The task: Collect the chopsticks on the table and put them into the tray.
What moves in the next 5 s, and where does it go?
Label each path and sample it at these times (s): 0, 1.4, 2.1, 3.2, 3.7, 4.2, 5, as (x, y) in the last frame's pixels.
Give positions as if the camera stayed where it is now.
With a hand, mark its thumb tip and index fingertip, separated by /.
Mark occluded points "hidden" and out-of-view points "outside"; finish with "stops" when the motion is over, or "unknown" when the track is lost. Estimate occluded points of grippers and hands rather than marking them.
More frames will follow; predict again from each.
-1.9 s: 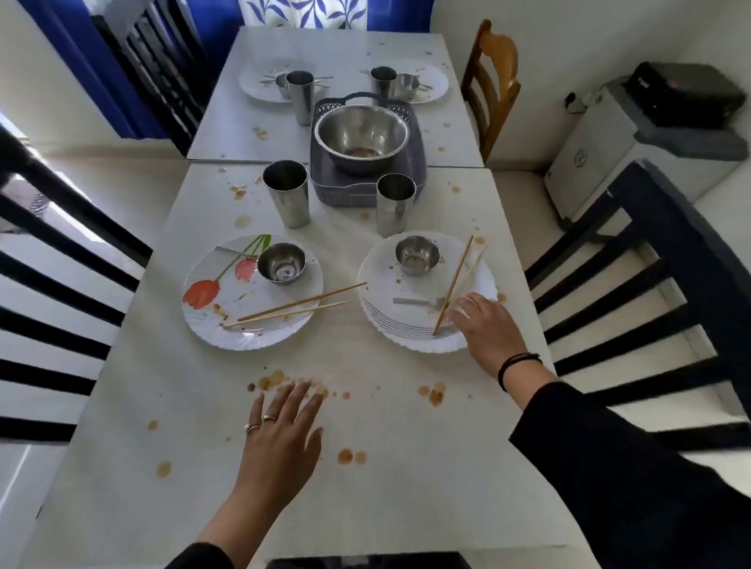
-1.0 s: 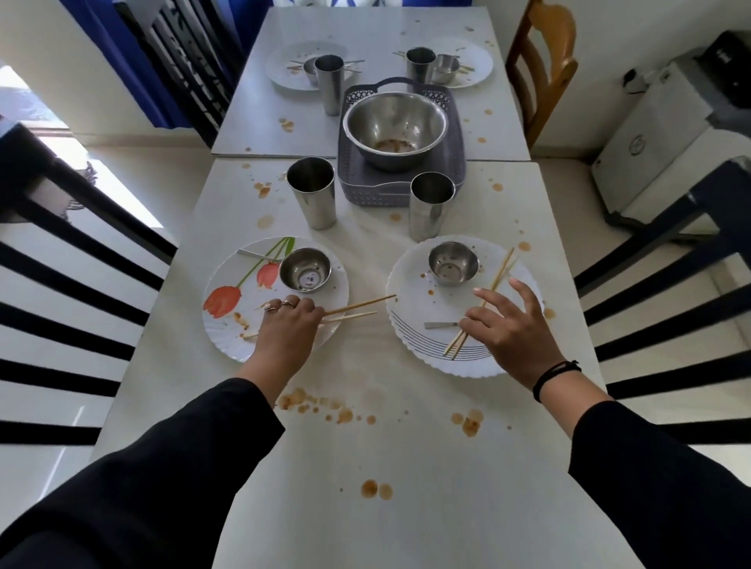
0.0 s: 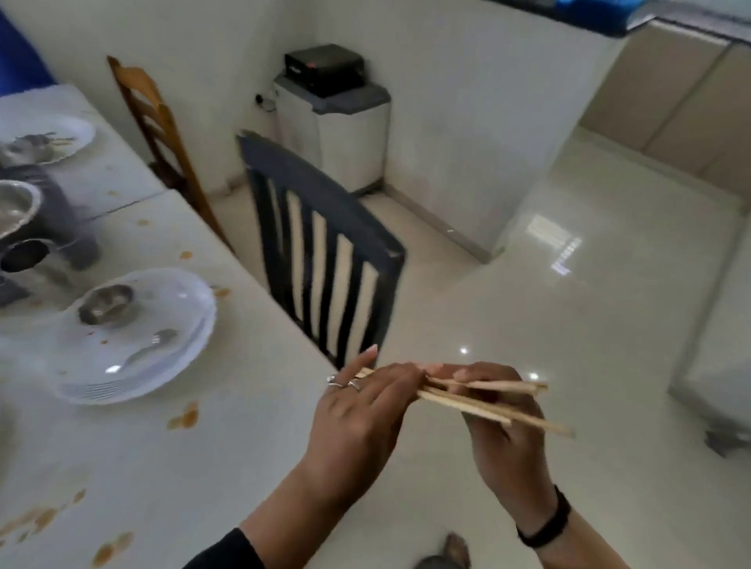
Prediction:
pair of wooden chopsticks: (452, 400) (355, 98) (146, 89) outside outside outside outside
pair of wooden chopsticks: (493, 385) (353, 107) (148, 100) outside outside outside outside
pair of wooden chopsticks: (21, 140) (21, 140) (21, 140) outside outside outside outside
left hand: (418, 383)/(428, 373) (350, 118)/(351, 123) (143, 127)/(136, 127) outside outside outside outside
right hand: (467, 378)/(462, 369) (322, 44)/(306, 83) (105, 85)/(88, 86) outside/(2, 105) outside outside outside

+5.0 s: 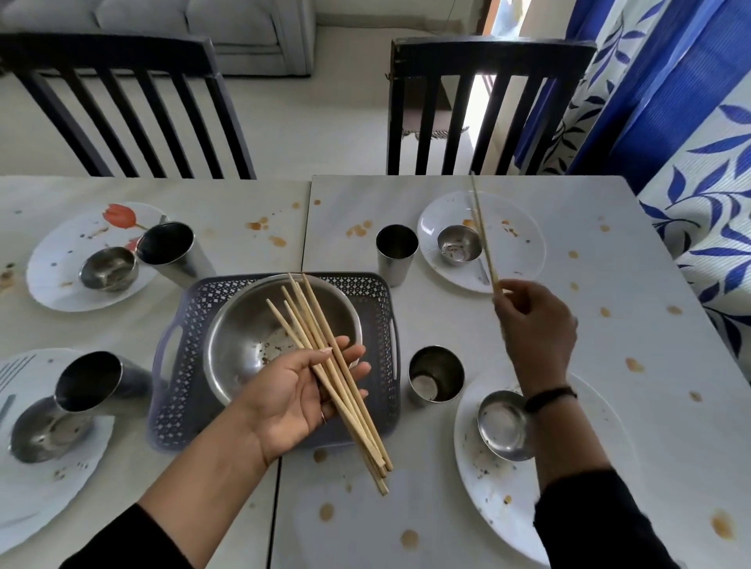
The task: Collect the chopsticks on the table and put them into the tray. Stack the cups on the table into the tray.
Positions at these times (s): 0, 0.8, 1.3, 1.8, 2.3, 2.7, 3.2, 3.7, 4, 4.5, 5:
pair of wooden chopsticks: (337, 381) (200, 399) (181, 405) (218, 376) (225, 364) (234, 345) (220, 404) stops
pair of wooden chopsticks: (337, 381) (200, 399) (181, 405) (218, 376) (225, 364) (234, 345) (220, 404) stops
pair of wooden chopsticks: (326, 381) (130, 431) (121, 426) (177, 382) (185, 365) (181, 346) (176, 390) (176, 390) (176, 390) hidden hidden
pair of wooden chopsticks: (485, 241) (178, 411) (143, 418) (188, 381) (191, 365) (186, 346) (176, 390) (176, 390) (176, 390) hidden hidden
large steel bowl: (282, 340) (282, 340) (286, 343) (336, 337) (338, 337) (336, 337) (330, 339) (322, 354) stops
small steel cup: (435, 375) (435, 375) (435, 375) (435, 375) (435, 375) (435, 375) (435, 375) (435, 375) (442, 357) (434, 229) (429, 213)
left hand: (330, 356)/(353, 346) (180, 379)/(243, 377) (185, 380)/(190, 371) (226, 360)/(228, 341) (237, 359)/(241, 337) (229, 396)/(244, 368) (256, 417)/(255, 389) (247, 470)/(253, 430) (356, 423)/(344, 354) (388, 269)/(366, 214) (407, 263)/(378, 208)
right hand: (492, 302)/(490, 291) (245, 455)/(239, 454) (295, 432)/(278, 394) (353, 418)/(338, 396) (353, 425)/(340, 399) (352, 429)/(338, 398) (344, 421)/(334, 395) (435, 416)/(435, 389) (439, 392)/(436, 382) (435, 264)/(435, 256) (429, 243)/(434, 238)

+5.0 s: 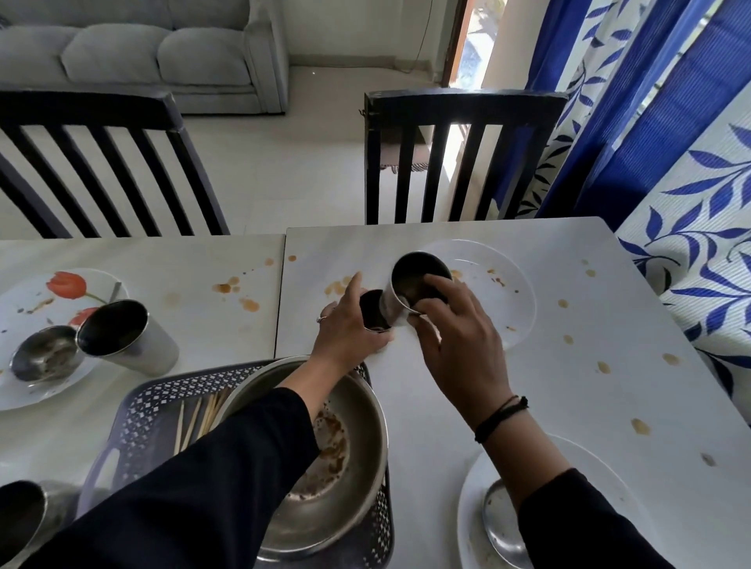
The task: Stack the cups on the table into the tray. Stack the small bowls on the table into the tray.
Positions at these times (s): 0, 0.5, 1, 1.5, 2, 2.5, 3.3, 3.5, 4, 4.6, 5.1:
small steel cup: (414, 285) (382, 302) (168, 358) outside outside (91, 315) outside (58, 489) (141, 528) (142, 542) hidden
small steel cup: (374, 312) (375, 317) (153, 384) outside outside (84, 329) outside (56, 495) (141, 537) (141, 549) hidden
tall steel cup: (29, 516) (29, 516) (29, 516) (10, 547) outside (91, 337) outside (61, 498) (141, 545) (141, 554) hidden
tall steel cup: (127, 337) (127, 337) (127, 337) (127, 337) (127, 337) (123, 344) (25, 466) (96, 492) (164, 538) (156, 528) (156, 528)
small steel bowl: (505, 524) (505, 524) (505, 524) (505, 524) (505, 524) (505, 524) (505, 524) (505, 524) (505, 524) (517, 513) (443, 425)
left hand: (393, 333)/(358, 272) (395, 329)/(356, 261) (162, 425)/(60, 324) (54, 555)/outside (18, 459)/outside (136, 350)/(73, 294) (8, 462)/outside (108, 509)/(32, 440) (165, 512)/(127, 457) outside/(402, 517) (441, 503)/(426, 391)
right hand: (417, 321)/(422, 316) (390, 332)/(382, 325) (195, 387)/(198, 386) (0, 541)/outside (16, 449)/outside (105, 335)/(116, 335) (53, 435)/(21, 416) (81, 474)/(64, 454) (158, 485)/(140, 465) (494, 553)/(491, 529) (460, 461)/(445, 466)

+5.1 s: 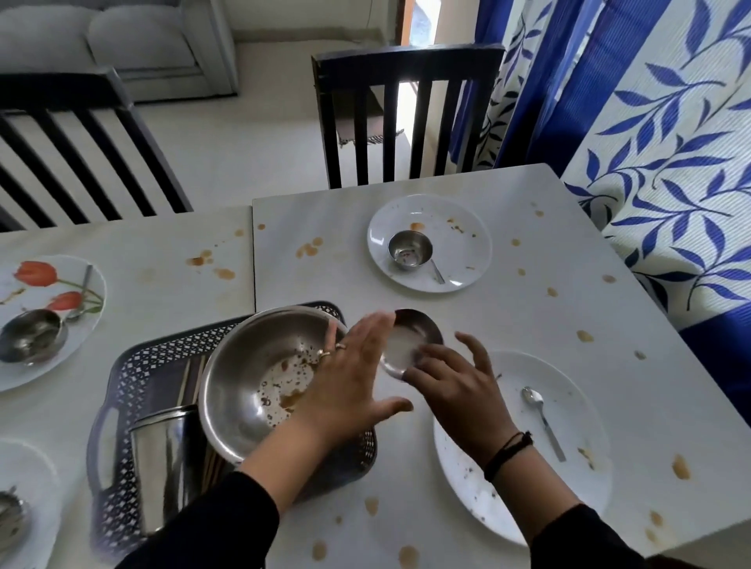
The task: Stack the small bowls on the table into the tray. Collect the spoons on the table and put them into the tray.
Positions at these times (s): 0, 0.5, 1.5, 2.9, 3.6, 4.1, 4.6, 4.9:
small steel bowl: (410, 344) (324, 327) (281, 387) hidden (284, 392) stops
small steel bowl: (410, 250) (408, 248) (289, 376) hidden (284, 390) stops
small steel bowl: (30, 337) (30, 337) (30, 337) (13, 343) (280, 378) (284, 389) stops
small steel bowl: (9, 519) (9, 519) (9, 519) (1, 468) (189, 389) (273, 371) (286, 384) (283, 386)
steel spoon: (437, 271) (437, 271) (437, 271) (437, 271) (437, 271) (437, 271) (437, 271) (427, 255)
left hand: (412, 402)/(390, 312) (351, 367)/(304, 284) (250, 437)/(226, 382) outside (143, 441)/(174, 423) (241, 410)/(263, 409) (302, 412)/(303, 401) (309, 415)/(309, 400)
right hand: (427, 371)/(415, 377) (416, 284)/(406, 257) (312, 410)/(303, 409) (39, 349)/(26, 355) (303, 418)/(293, 416) (316, 402)/(304, 391) (416, 305)/(410, 289) (432, 277)/(426, 270)

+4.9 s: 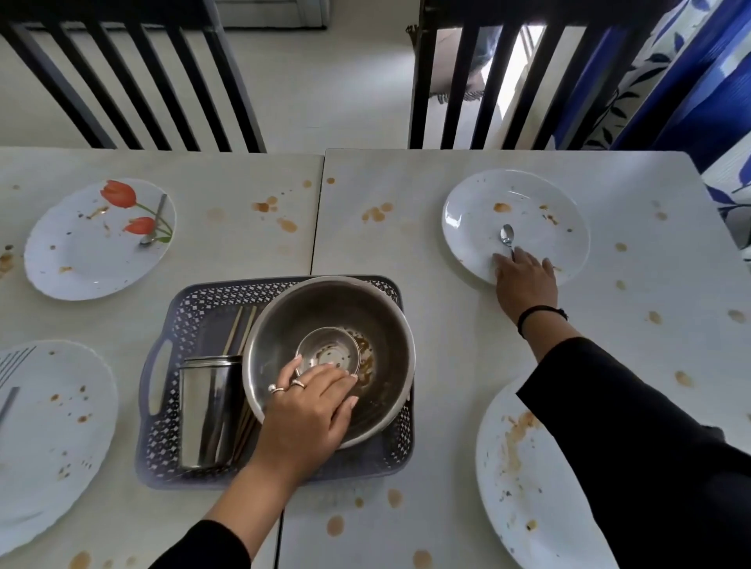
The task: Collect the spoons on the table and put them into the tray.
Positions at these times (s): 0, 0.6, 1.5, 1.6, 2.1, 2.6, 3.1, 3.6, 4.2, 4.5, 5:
steel spoon: (509, 243) (476, 301) (471, 446) (463, 438) (334, 391) (286, 412) hidden hidden hidden hidden hidden
steel spoon: (606, 453) (606, 453) (603, 444) (601, 440) (380, 393) (320, 404) hidden hidden hidden hidden hidden
steel spoon: (7, 406) (7, 406) (7, 406) (7, 406) (7, 406) (7, 406) outside (35, 425) (91, 397) (194, 436) (334, 360)
steel spoon: (155, 222) (155, 222) (155, 222) (155, 222) (155, 222) (155, 222) (155, 222) (149, 212) (90, 273) (210, 444) (340, 400)
left hand: (349, 396)/(352, 379) (379, 389)/(383, 363) (455, 454)/(454, 455) (443, 446)/(443, 444) (319, 392)/(328, 383) (266, 409)/(281, 396) outside (5, 460)/outside (75, 412)/(76, 416) (165, 435)/(182, 430) (322, 380)/(328, 362)
right hand: (509, 270)/(503, 260) (488, 322)/(479, 315) (592, 471)/(611, 449) (605, 472)/(611, 459) (407, 391)/(398, 389) (319, 396)/(324, 399) (113, 328)/(122, 333) (151, 244)/(141, 237) (87, 267)/(109, 278) (232, 452)/(232, 443) (352, 417)/(352, 429)

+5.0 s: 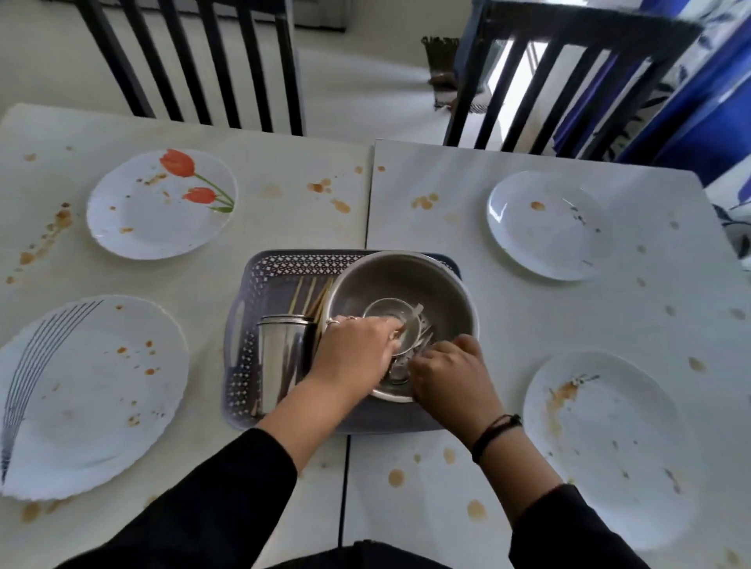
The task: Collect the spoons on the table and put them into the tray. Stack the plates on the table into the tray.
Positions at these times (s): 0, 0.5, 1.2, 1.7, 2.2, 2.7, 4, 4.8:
steel spoon: (406, 323) (430, 344) (430, 344) (430, 344) (430, 344) (430, 344) (430, 344) hidden
steel spoon: (413, 358) (432, 353) (432, 353) (432, 353) (432, 353) (432, 353) (432, 353) hidden
plain white plate: (550, 225) (550, 225) (548, 223) (618, 301) (658, 431) (621, 440) (646, 360) (413, 328)
plain white plate: (610, 446) (610, 446) (610, 446) (610, 446) (610, 446) (613, 447) (643, 366) (416, 332)
left hand: (400, 338)/(403, 324) (461, 372)/(467, 364) (487, 389)/(499, 374) (556, 328)/(590, 301) (592, 446)/(608, 447) (551, 473)/(571, 468) (560, 432)/(586, 423) (375, 399)/(402, 380)
right hand: (424, 373)/(424, 384) (558, 408)/(548, 404) (561, 273)/(551, 253) (677, 361)/(656, 353) (713, 525)/(681, 495) (679, 550)/(627, 512) (654, 449)/(633, 416) (468, 379)/(434, 360)

